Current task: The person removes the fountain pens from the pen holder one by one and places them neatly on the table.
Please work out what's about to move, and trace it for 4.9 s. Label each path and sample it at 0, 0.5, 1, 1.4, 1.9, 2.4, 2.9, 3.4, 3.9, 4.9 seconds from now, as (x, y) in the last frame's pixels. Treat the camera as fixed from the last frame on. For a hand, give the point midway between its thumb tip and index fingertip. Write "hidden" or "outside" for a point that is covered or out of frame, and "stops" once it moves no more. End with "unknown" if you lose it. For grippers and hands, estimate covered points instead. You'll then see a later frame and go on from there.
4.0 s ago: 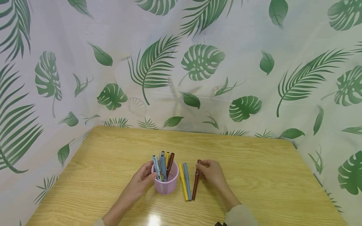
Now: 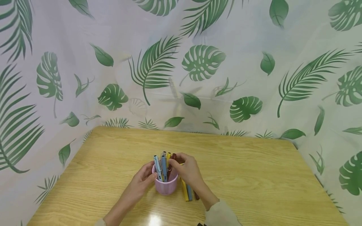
dark red fountain pen: (171, 168) (174, 165) (179, 162) (183, 161) (187, 160) (206, 160) (218, 161) (225, 162) (227, 164) (229, 172)
right hand: (176, 156) (183, 153) (189, 150) (195, 149) (200, 148) (212, 145) (222, 144) (227, 145) (230, 146) (229, 152)

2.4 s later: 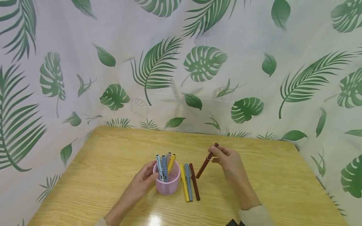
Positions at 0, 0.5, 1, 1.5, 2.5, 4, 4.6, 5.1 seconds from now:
dark red fountain pen: (207, 161) (219, 162) (225, 163) (228, 165) (230, 173) (211, 181) (206, 181) (205, 182)
right hand: (213, 146) (223, 145) (228, 146) (231, 146) (230, 153) (211, 161) (206, 159) (207, 159)

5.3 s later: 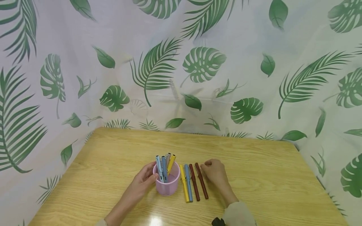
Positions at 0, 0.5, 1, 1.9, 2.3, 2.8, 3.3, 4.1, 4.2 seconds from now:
yellow fountain pen: (170, 166) (170, 166) (170, 166) (170, 167) (171, 166) (177, 165) (183, 163) (189, 161) (190, 160)
right hand: (207, 160) (200, 156) (190, 155) (177, 156) (178, 156) (187, 154) (195, 153) (203, 151) (203, 151)

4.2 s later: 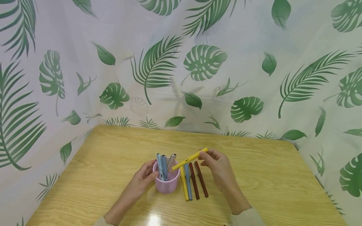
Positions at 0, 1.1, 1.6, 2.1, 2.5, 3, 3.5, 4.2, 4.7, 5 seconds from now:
yellow fountain pen: (190, 159) (227, 160) (230, 167) (228, 171) (225, 174) (222, 177) (217, 179) (213, 180) stops
right hand: (204, 150) (230, 146) (233, 152) (230, 153) (228, 155) (224, 156) (219, 157) (213, 158) stops

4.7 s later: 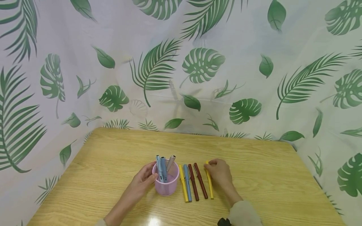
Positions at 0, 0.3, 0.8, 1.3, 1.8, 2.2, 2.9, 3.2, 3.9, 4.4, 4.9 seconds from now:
pale grey-pink fountain pen: (169, 166) (169, 166) (169, 166) (169, 166) (169, 166) (169, 166) (169, 166) (169, 167) (181, 161) (187, 159) (199, 158)
right hand: (211, 160) (211, 160) (212, 158) (207, 154) (198, 151) (187, 152) (177, 155) (177, 156) (191, 149) (199, 146) (208, 143)

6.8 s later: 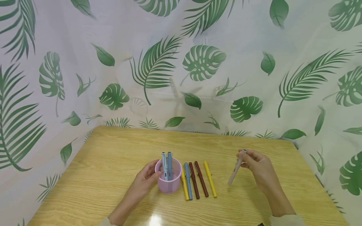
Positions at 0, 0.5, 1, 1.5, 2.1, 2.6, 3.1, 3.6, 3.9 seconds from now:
pale grey-pink fountain pen: (236, 168) (234, 171) (231, 174) (229, 176) (226, 178) (221, 178) (219, 179) stops
right hand: (238, 150) (237, 152) (234, 155) (231, 156) (228, 156) (224, 157) (222, 158) stops

